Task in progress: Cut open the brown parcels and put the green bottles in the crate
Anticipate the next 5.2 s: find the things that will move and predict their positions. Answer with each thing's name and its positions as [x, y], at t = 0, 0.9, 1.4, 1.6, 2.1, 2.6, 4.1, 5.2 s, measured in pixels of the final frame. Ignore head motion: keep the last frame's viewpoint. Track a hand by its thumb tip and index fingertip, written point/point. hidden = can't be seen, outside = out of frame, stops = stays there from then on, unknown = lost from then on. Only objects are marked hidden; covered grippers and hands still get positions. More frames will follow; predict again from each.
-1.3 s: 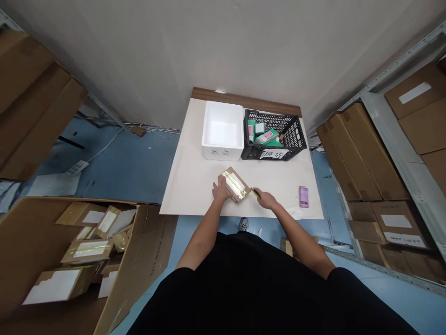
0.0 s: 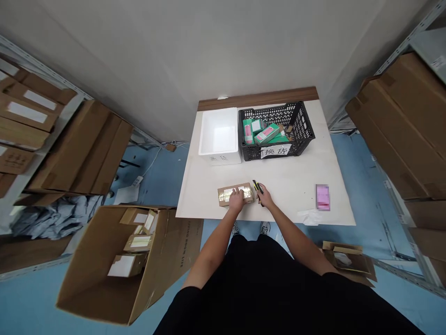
small brown cardboard parcel: [235, 194] [235, 194] [234, 193] [234, 193] [235, 192] [228, 192] [225, 189] [237, 196]
yellow and black utility knife: [258, 189] [258, 196] [261, 199] [263, 205] [253, 190] [240, 178] [246, 198] [256, 189]
left hand: [245, 202]/[243, 192] [246, 203]/[243, 191] [246, 202]/[242, 191] [246, 202]/[243, 191] [227, 194]/[224, 187] [220, 201]/[227, 191] [232, 199]/[227, 187] [231, 206]/[228, 194]
right hand: [255, 189]/[257, 183] [255, 194]/[255, 190] [258, 201]/[256, 195] [261, 205]/[260, 199] [243, 191]/[255, 185] [231, 183]/[244, 172] [243, 199]/[245, 190] [246, 190]/[256, 189]

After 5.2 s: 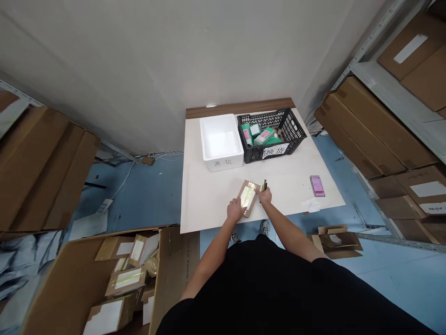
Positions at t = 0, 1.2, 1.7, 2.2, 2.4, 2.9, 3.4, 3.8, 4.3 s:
small brown cardboard parcel: [247, 197] [231, 192] [229, 194] [232, 194] [232, 194] [231, 194] [231, 193] [233, 192] [235, 192]
yellow and black utility knife: [264, 187] [244, 198] [235, 187] [231, 186] [230, 185] [231, 186] [231, 187] [240, 195] [250, 202]
left hand: [245, 207]/[239, 197] [228, 201]/[225, 200] [231, 206]/[224, 185] [237, 203]/[226, 185] stops
right hand: [255, 190]/[263, 188] [239, 196]/[241, 197] [231, 190]/[232, 185] [231, 188]/[229, 180] [230, 189]/[228, 180] [230, 191]/[228, 182] [231, 196]/[230, 186] [238, 204]/[238, 196] [251, 208]/[250, 204]

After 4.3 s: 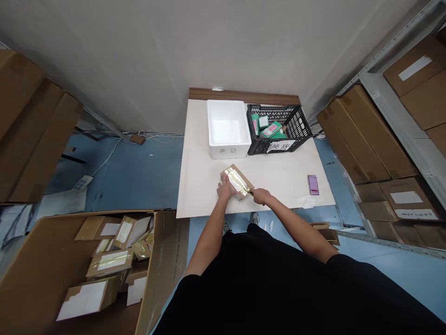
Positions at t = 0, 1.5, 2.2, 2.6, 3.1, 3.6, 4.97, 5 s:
small brown cardboard parcel: [237, 181] [255, 177] [257, 177] [255, 180] [258, 181] [254, 183] [252, 179] [251, 179]
yellow and black utility knife: [251, 193] [277, 180] [280, 180] [271, 171] [269, 175] [266, 164] [280, 187] [282, 187]
left hand: [239, 192]/[227, 174] [260, 184]/[258, 174] [262, 179]/[257, 170] [254, 185]/[247, 179] [253, 193]/[261, 179] [263, 192]/[255, 180] [257, 187]/[256, 177] [257, 187]/[256, 176]
right hand: [252, 199]/[251, 195] [277, 179]/[274, 173] [277, 179]/[278, 174] [262, 173]/[271, 168] [264, 181]/[269, 169] [263, 181]/[264, 161] [279, 187]/[277, 186] [280, 186]/[279, 187]

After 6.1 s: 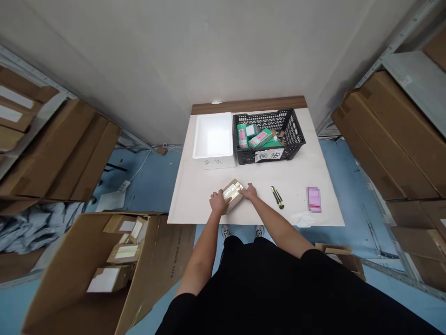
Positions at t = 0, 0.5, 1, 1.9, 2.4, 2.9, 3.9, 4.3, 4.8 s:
small brown cardboard parcel: [232, 195] [230, 195] [227, 198] [205, 199] [209, 196] [209, 196] [211, 194] [209, 193] [204, 193]
green and pink product box: hidden hidden [212, 197] [212, 197] [212, 197] [210, 194] [212, 193] [209, 188] [205, 184]
left hand: [230, 197]/[223, 191] [225, 194]/[222, 195] [215, 193]/[216, 188] [209, 217]/[208, 209] [209, 216]/[209, 215] [206, 217]/[205, 214] [204, 214]/[207, 211] [205, 211]/[208, 208] [198, 209]/[203, 204]

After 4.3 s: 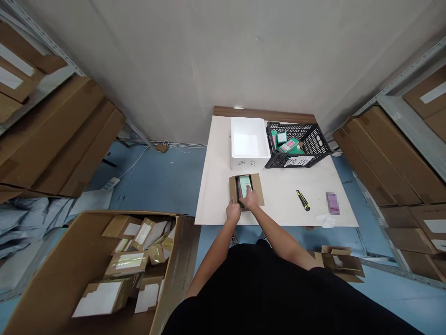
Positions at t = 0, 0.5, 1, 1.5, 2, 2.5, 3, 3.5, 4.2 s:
green and pink product box: [245, 186] [247, 181] [273, 186] [277, 193] [275, 188] [277, 189] [277, 189] [280, 190] [303, 212]
light green bottle with silver lid: hidden hidden hidden hidden [273, 186] [273, 186] [273, 186] [296, 171] [295, 167]
left hand: [239, 209]/[241, 207] [233, 207]/[235, 202] [248, 202]/[250, 191] [277, 202]/[275, 190] [269, 186]/[266, 185] [277, 195]/[271, 180] [275, 194]/[272, 181] [276, 196]/[272, 181] [306, 167]/[290, 144]
right hand: [241, 199]/[248, 186] [245, 194]/[252, 180] [272, 195]/[281, 181] [280, 189]/[283, 184] [274, 188]/[273, 182] [282, 187]/[282, 179] [273, 192]/[275, 187] [299, 163]/[304, 159] [301, 171]/[297, 155]

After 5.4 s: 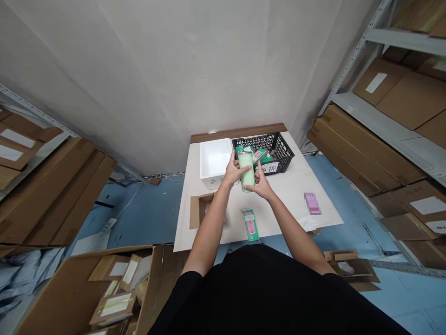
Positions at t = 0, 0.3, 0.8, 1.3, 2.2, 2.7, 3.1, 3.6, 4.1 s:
green and pink product box: [251, 226] [251, 226] [251, 226] [251, 226] [251, 226] [247, 209] [247, 207] [242, 203] [240, 202]
light green bottle with silver lid: [246, 169] [245, 171] [247, 173] [247, 174] [257, 185] [265, 194] [264, 197] [255, 194] [246, 198]
left hand: [251, 166]/[234, 150] [250, 164]/[231, 150] [251, 167]/[230, 152] [250, 168]/[233, 156] [249, 193]/[247, 188] [249, 219]/[254, 210] [252, 226]/[250, 220] [243, 203]/[245, 199] [241, 203]/[242, 198]
right hand: [245, 186]/[259, 162] [244, 187]/[257, 162] [245, 188]/[259, 164] [243, 189]/[257, 165] [259, 180]/[261, 168] [266, 190]/[271, 178] [265, 194]/[272, 183] [257, 190]/[264, 180] [244, 202]/[247, 190]

